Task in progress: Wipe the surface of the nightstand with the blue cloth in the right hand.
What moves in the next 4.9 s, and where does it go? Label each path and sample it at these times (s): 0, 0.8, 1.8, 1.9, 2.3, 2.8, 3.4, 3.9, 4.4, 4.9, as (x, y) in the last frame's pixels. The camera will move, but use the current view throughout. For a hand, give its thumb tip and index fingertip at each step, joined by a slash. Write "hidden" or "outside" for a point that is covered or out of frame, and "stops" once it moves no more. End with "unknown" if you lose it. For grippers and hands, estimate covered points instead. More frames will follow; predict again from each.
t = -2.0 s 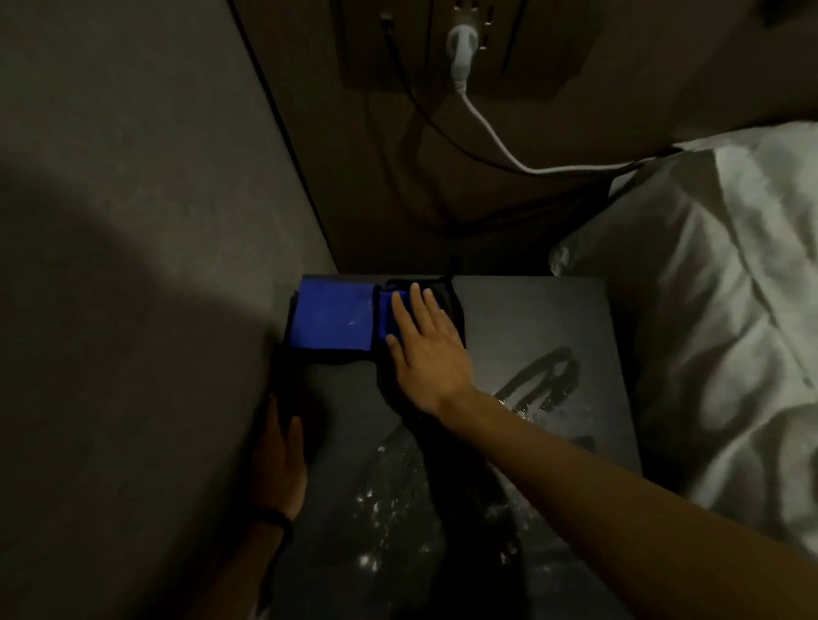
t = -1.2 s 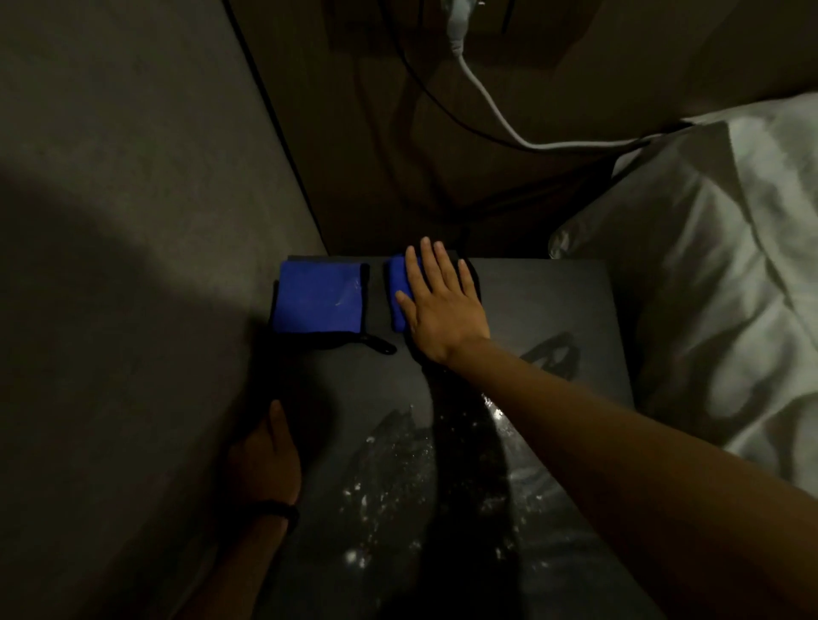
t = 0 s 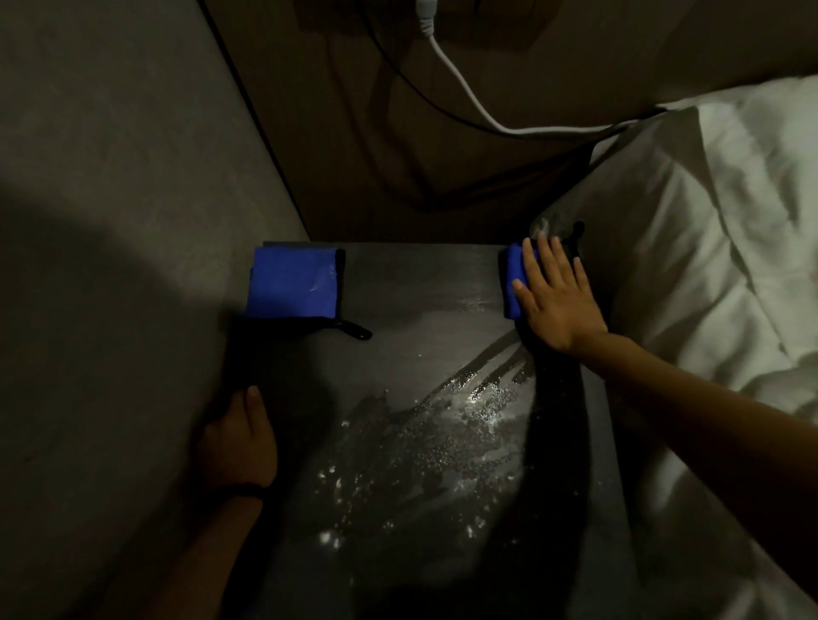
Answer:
blue cloth with black trim: (542, 280) (557, 328) (470, 335) (454, 335) (411, 341) (390, 363) (380, 368) (336, 378) (313, 403) (365, 407)
left hand: (252, 391)/(249, 402) (247, 390)/(249, 404) (249, 381)/(249, 396) (250, 382)/(250, 397) (251, 381)/(248, 393) (245, 382)/(254, 394) (272, 341)/(288, 303) (298, 310)/(269, 288) (256, 329)/(239, 300) (261, 344)/(248, 323)
right hand: (518, 280)/(529, 241) (533, 331)/(554, 290) (440, 340)/(461, 294) (421, 339)/(443, 293) (380, 346)/(398, 296) (355, 367)/(376, 317) (344, 373)/(366, 323) (295, 395)/(314, 341) (267, 444)/(259, 391) (338, 443)/(328, 387)

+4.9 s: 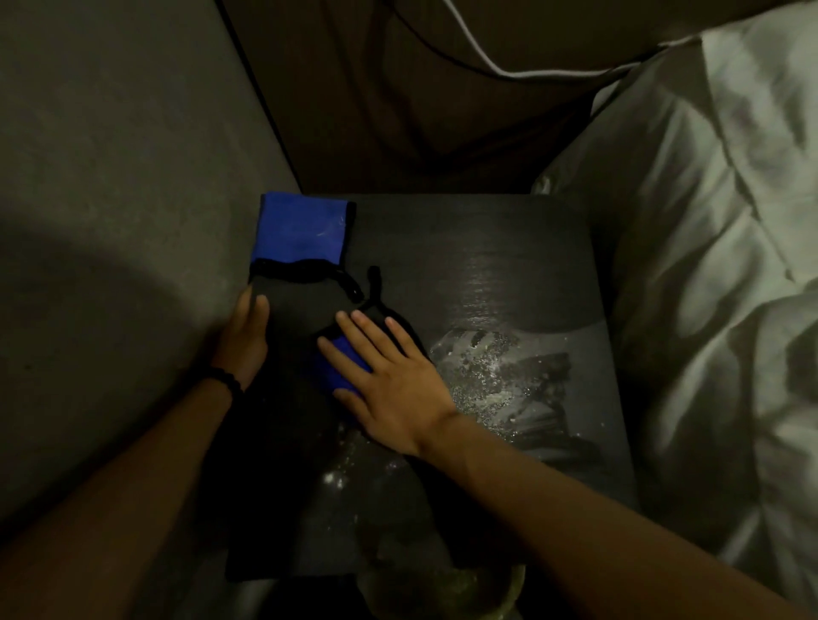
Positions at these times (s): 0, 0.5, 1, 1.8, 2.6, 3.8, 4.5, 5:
blue cloth with black trim: (367, 353) (445, 350) (525, 338) (564, 347) (501, 398) (351, 396) (291, 409) (293, 448)
left hand: (262, 294)/(248, 276) (262, 296)/(250, 288) (261, 294)/(255, 293) (263, 296)/(239, 276) (264, 293)/(248, 278) stops
right hand: (340, 387)/(329, 334) (421, 364)/(415, 313) (499, 347)/(497, 298) (540, 353)/(551, 306) (464, 403)/(485, 355) (311, 416)/(324, 357) (244, 453)/(230, 399) (264, 509)/(228, 455)

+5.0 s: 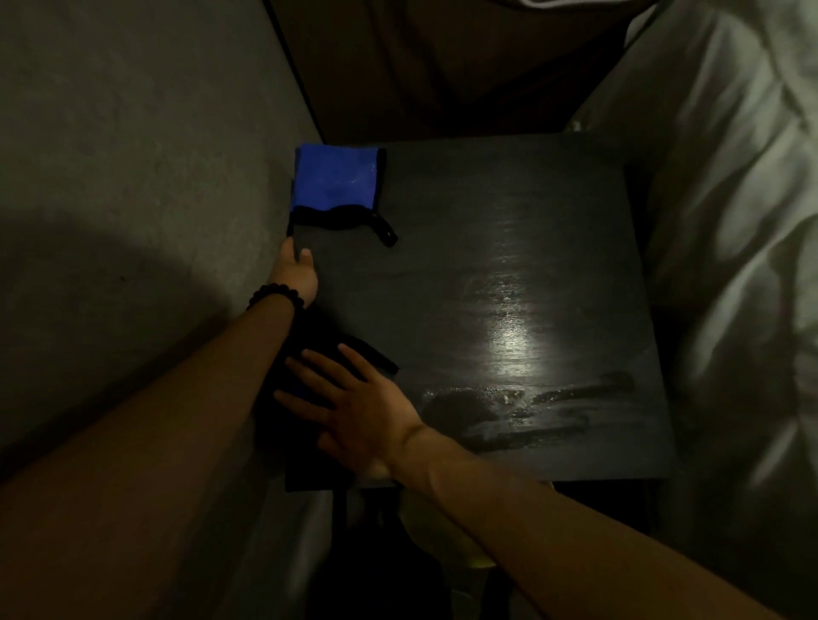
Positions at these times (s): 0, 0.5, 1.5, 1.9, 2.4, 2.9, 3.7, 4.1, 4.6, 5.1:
blue cloth with black trim: (337, 381) (367, 394) (464, 398) (518, 386) (589, 371) (615, 384) (581, 415) (457, 430) (346, 427) (317, 435)
left hand: (303, 246)/(286, 229) (303, 248)/(283, 234) (303, 248)/(280, 235) (302, 249)/(281, 238) (304, 248)/(282, 234) (304, 250)/(281, 235) (304, 250)/(282, 239) (305, 261)/(283, 245) stops
right hand: (315, 433)/(281, 384) (356, 444)/(313, 410) (458, 441)/(417, 402) (514, 424)/(475, 383) (574, 403)/(544, 356) (597, 407)/(583, 357) (547, 438)/(548, 382) (421, 475)/(410, 414) (313, 481)/(292, 424) (294, 491)/(264, 449)

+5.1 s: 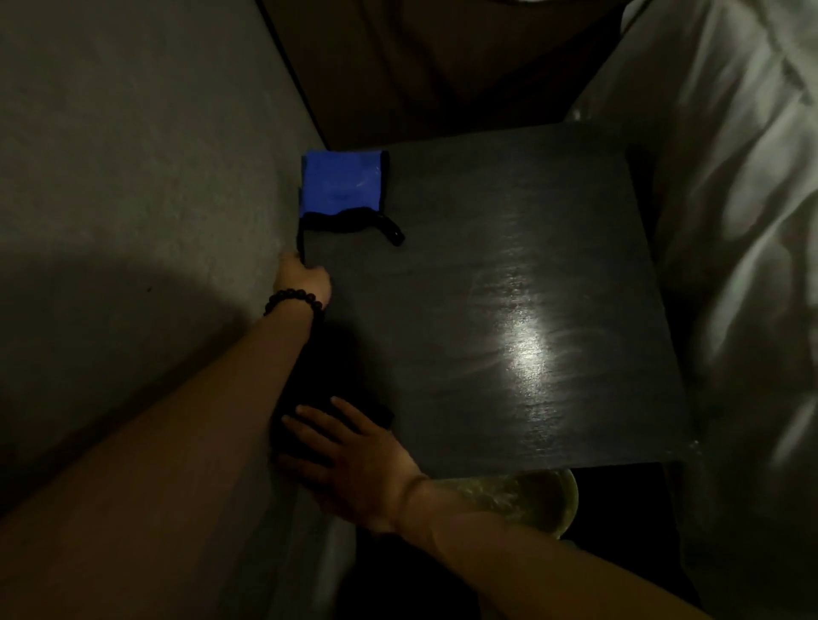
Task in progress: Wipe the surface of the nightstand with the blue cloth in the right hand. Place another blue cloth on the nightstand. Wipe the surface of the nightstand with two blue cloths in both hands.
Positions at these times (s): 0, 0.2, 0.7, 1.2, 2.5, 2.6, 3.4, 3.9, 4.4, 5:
blue cloth with black trim: (337, 432) (356, 457) (448, 418) (418, 241) (330, 183) (339, 189) stops
blue cloth with black trim: (344, 188) (344, 188) (345, 177) (313, 105) (430, 153) (452, 161) (471, 158) (470, 164) (425, 160) (459, 157)
left hand: (314, 267)/(299, 254) (326, 242)/(293, 186) (335, 204)/(338, 191) (296, 124)/(298, 124) (408, 198)/(378, 133) (388, 213)/(362, 159) (337, 223)/(368, 172) (341, 217)/(309, 185) (342, 217)/(319, 190) (369, 220)/(319, 186)
right hand: (319, 486)/(288, 447) (361, 485)/(329, 480) (455, 452)/(413, 428) (397, 267)/(385, 226) (467, 148)/(454, 136) (490, 153)/(481, 150) (431, 165)/(450, 122) (421, 169)/(445, 126) (392, 167)/(390, 127) (426, 165)/(423, 124)

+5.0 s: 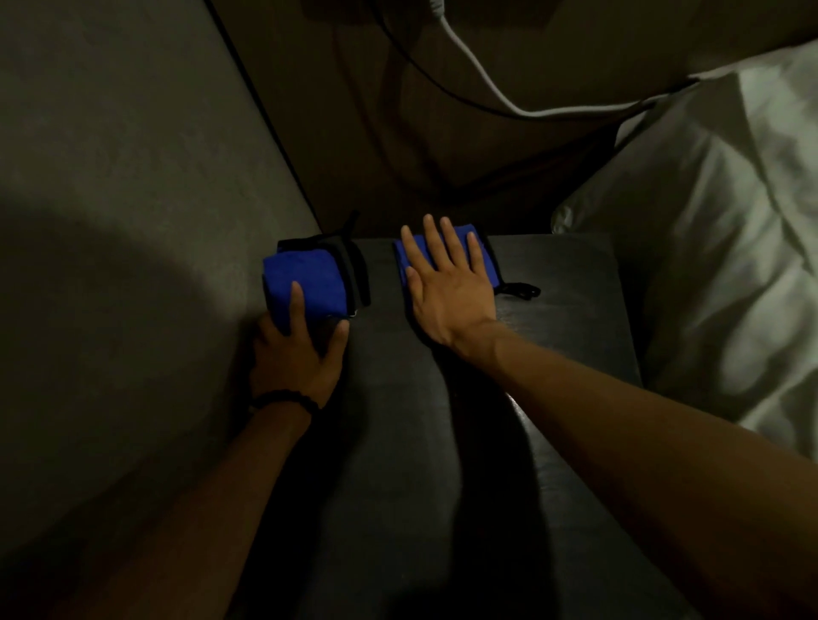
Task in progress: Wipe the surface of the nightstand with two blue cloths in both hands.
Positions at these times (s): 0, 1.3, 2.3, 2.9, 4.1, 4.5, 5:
blue cloth with black trim: (447, 263) (559, 266) (562, 311) (484, 322) (364, 365) (338, 383) (357, 403)
left hand: (345, 323)/(292, 282) (354, 331)/(292, 284) (339, 319)/(292, 283) (312, 316)/(296, 287) (300, 308)/(299, 283) (300, 301)/(298, 281) (324, 318)/(294, 284)
right hand: (412, 268)/(412, 224) (523, 260)/(526, 221) (523, 302)/(538, 259) (441, 318)/(455, 272) (314, 389)/(316, 337) (282, 426)/(279, 375) (306, 454)/(289, 409)

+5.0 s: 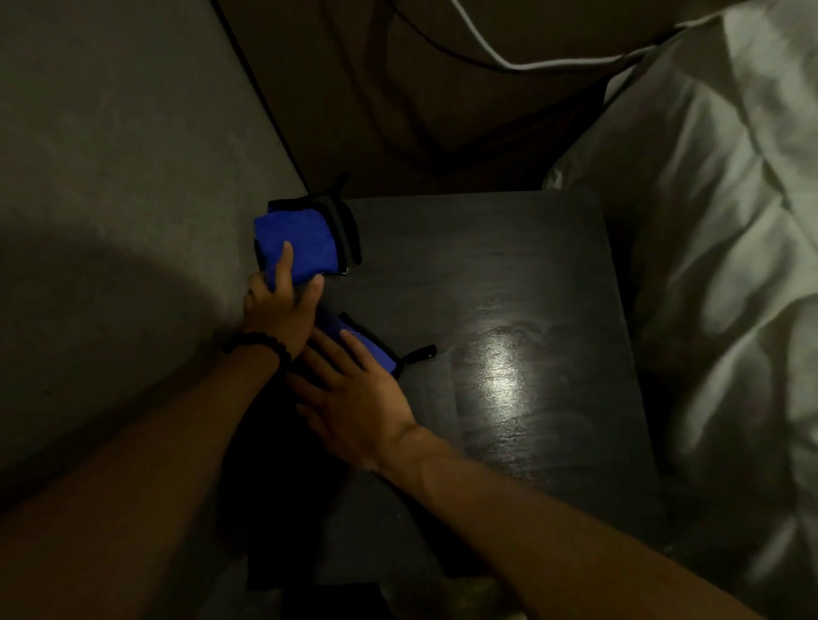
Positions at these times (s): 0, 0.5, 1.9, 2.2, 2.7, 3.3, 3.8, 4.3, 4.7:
blue cloth with black trim: (350, 358) (395, 357) (563, 317) (583, 330) (586, 363) (536, 387) (510, 382) (459, 371) (421, 358)
left hand: (316, 276)/(286, 243) (322, 282)/(283, 245) (323, 285)/(285, 249) (322, 285)/(284, 250) (311, 282)/(283, 254) (299, 280)/(282, 259) (297, 278)/(280, 259) (295, 275)/(279, 257) (298, 271)/(277, 258)
right hand: (302, 405)/(285, 364) (354, 399)/(332, 356) (525, 331)/(519, 287) (544, 340)/(539, 297) (544, 370)/(546, 323) (488, 397)/(495, 348) (462, 395)/(467, 344) (414, 388)/(417, 336) (375, 379)/(374, 327)

